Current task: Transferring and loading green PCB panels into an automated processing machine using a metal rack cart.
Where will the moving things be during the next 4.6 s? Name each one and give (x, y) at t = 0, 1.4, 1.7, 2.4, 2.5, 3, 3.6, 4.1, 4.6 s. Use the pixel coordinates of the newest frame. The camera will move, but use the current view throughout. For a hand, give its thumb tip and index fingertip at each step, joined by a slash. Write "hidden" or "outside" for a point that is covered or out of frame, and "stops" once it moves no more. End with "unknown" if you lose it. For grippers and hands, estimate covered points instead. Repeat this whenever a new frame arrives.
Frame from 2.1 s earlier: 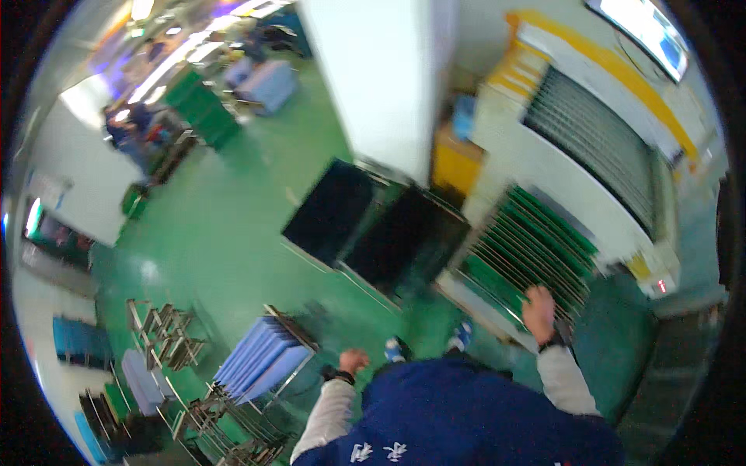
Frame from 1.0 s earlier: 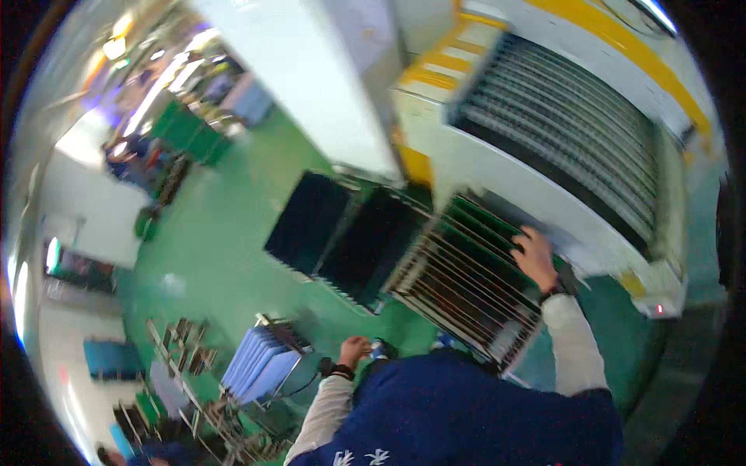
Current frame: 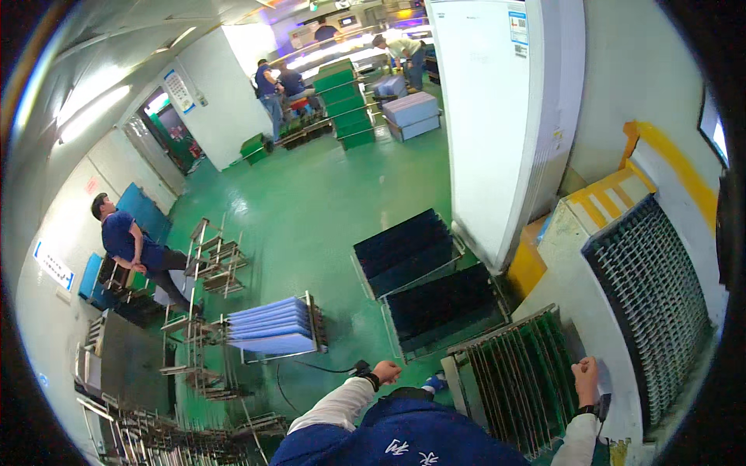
green PCB panel: (561, 363) (669, 338) (661, 323) (673, 299) (683, 284) stops
green PCB panel: hidden hidden hidden hidden hidden hidden (545, 368) (569, 362) (662, 326)
left hand: (401, 368)/(400, 371) (423, 347)/(422, 349) (406, 342)/(406, 345) (400, 361)/(403, 356) (403, 357)/(403, 354) (400, 355)/(399, 351) (410, 345)/(409, 341) (416, 352)/(416, 349) (425, 351)/(425, 349)
right hand: (571, 370)/(579, 368) (675, 389)/(679, 383) (660, 358)/(658, 357) (651, 327)/(661, 320) (650, 322)/(659, 317) (647, 305)/(654, 305) (540, 365)/(542, 372) (571, 372)/(573, 375) (649, 389)/(655, 380)

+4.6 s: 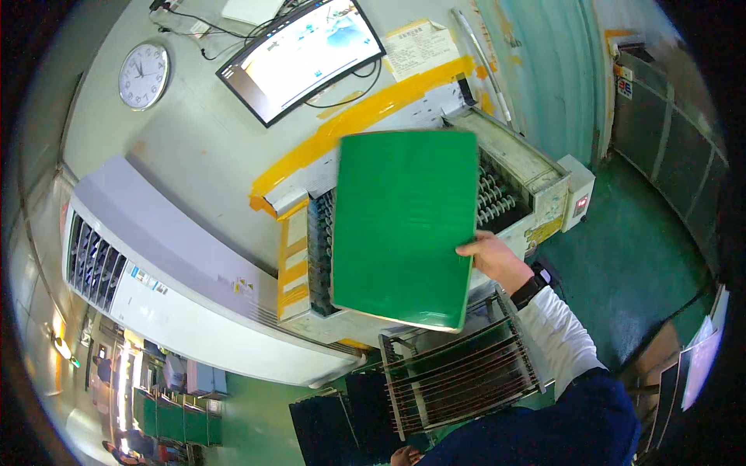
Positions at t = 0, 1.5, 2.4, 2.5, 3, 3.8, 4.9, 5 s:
green PCB panel: (404, 228) (421, 211) stops
left hand: (411, 446)/(411, 443) (412, 439)/(413, 438) (498, 409)/(474, 383) (498, 409)/(475, 383) (499, 405)/(473, 383) stops
right hand: (458, 247)/(453, 237) (481, 275)/(481, 282) (579, 224)/(578, 229) (579, 224)/(578, 228) (574, 223)/(573, 226) stops

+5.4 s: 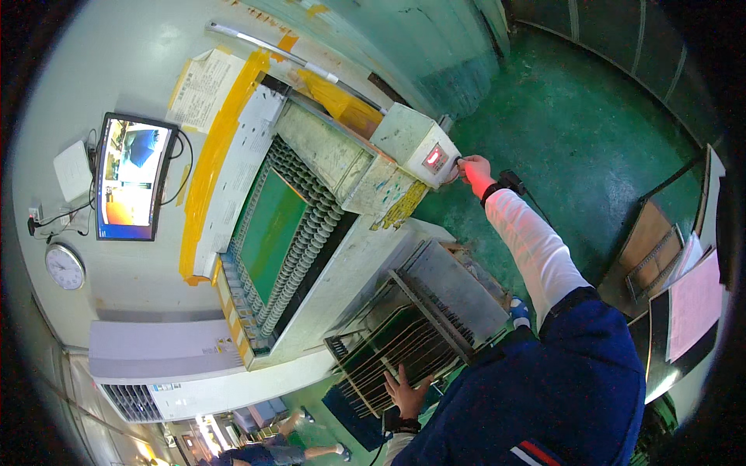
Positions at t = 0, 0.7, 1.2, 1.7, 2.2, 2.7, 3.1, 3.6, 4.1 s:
right hand: (459, 160)/(461, 162) (458, 160)/(461, 162) (460, 159)/(461, 160) (459, 159)/(461, 160) (459, 160)/(461, 160) (459, 160)/(461, 159) (460, 160)/(462, 160) (448, 248)/(451, 248) (377, 303)/(383, 296)

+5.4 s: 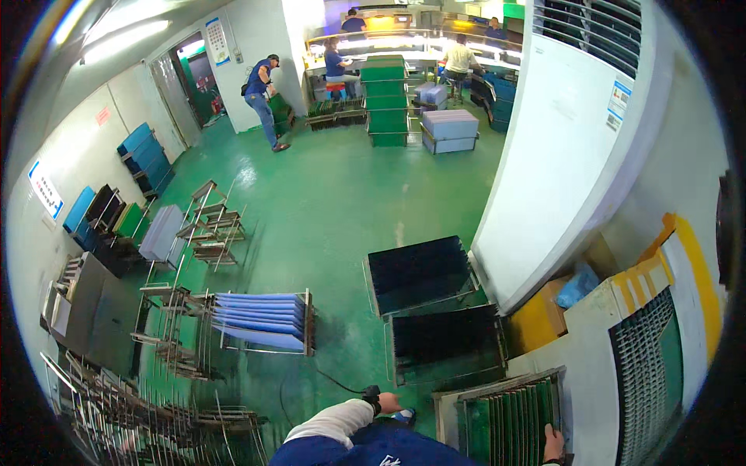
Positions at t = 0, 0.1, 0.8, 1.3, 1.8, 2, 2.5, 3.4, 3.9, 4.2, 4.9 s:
green PCB panel: (548, 422) (545, 422) (551, 417) (555, 426) (552, 432) (557, 434) (576, 436) (658, 406) hidden hidden (683, 380)
left hand: (402, 409)/(393, 407) (394, 410)/(385, 409) (388, 416)/(379, 414) (392, 418)/(383, 417) (404, 411)/(392, 413) (406, 410)/(394, 411) (406, 410)/(392, 410) (411, 411)/(398, 413) (392, 407)/(383, 405) (389, 409)/(380, 407) (398, 414)/(384, 413)
right hand: (550, 426)/(551, 433) (553, 423)/(558, 427) (553, 421)/(550, 434) (553, 421)/(548, 435) (550, 422)/(547, 432) (552, 423)/(549, 434) (552, 432)/(555, 433) (640, 449)/(642, 442) (631, 422)/(632, 422) (638, 413)/(638, 411) (642, 392)/(650, 388)

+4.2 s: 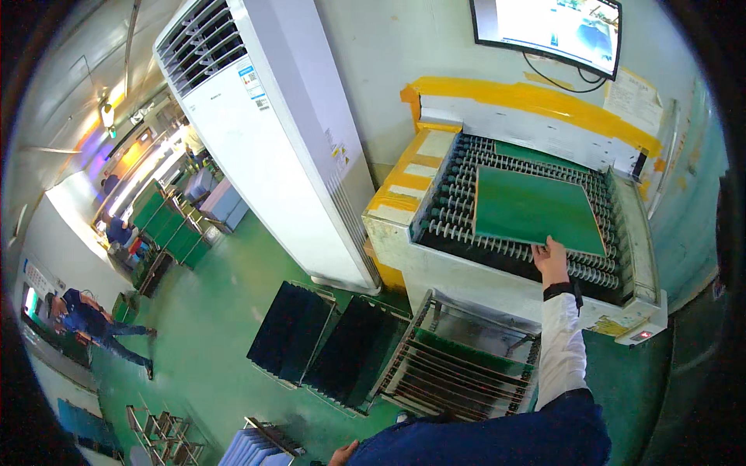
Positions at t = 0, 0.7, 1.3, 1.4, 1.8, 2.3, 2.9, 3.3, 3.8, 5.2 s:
green PCB panel: (536, 210) (502, 221) (516, 218) (519, 222) (444, 290) stops
left hand: (356, 442)/(355, 444) (362, 440)/(361, 446) (366, 438)/(367, 446) (367, 436)/(367, 443) (371, 432)/(370, 437) (366, 437)/(367, 443) (369, 445)/(371, 449) (371, 450)/(375, 454) (371, 456)/(374, 460) (372, 456)/(376, 460)
right hand: (549, 238)/(548, 236) (530, 224)/(535, 212) (542, 217)/(549, 207) (538, 219)/(544, 210) (487, 304)/(486, 297) (469, 347)/(478, 336) (478, 340)/(480, 331) stops

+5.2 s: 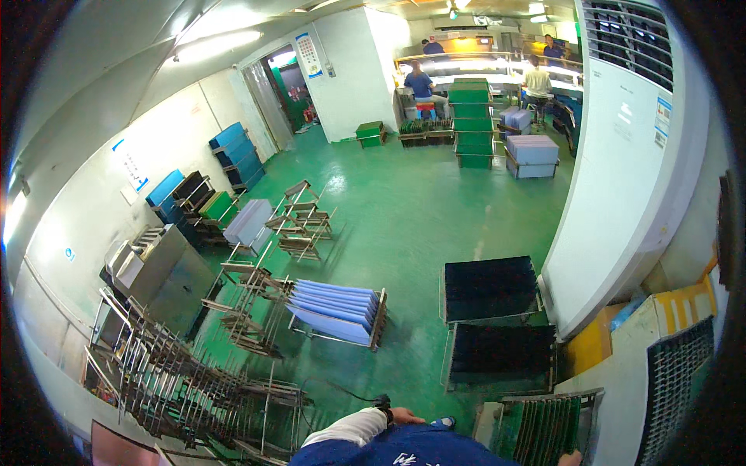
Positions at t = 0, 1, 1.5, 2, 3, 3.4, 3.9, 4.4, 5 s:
green PCB panel: (574, 431) (643, 452) hidden hidden hidden hidden hidden hidden hidden
left hand: (423, 422)/(412, 423) (438, 411)/(429, 408) (429, 406)/(427, 403) (432, 404)/(426, 400) (432, 412)/(425, 407) (440, 413)/(430, 411) (441, 415)/(433, 414) (444, 416)/(430, 417) (451, 408)/(439, 407)

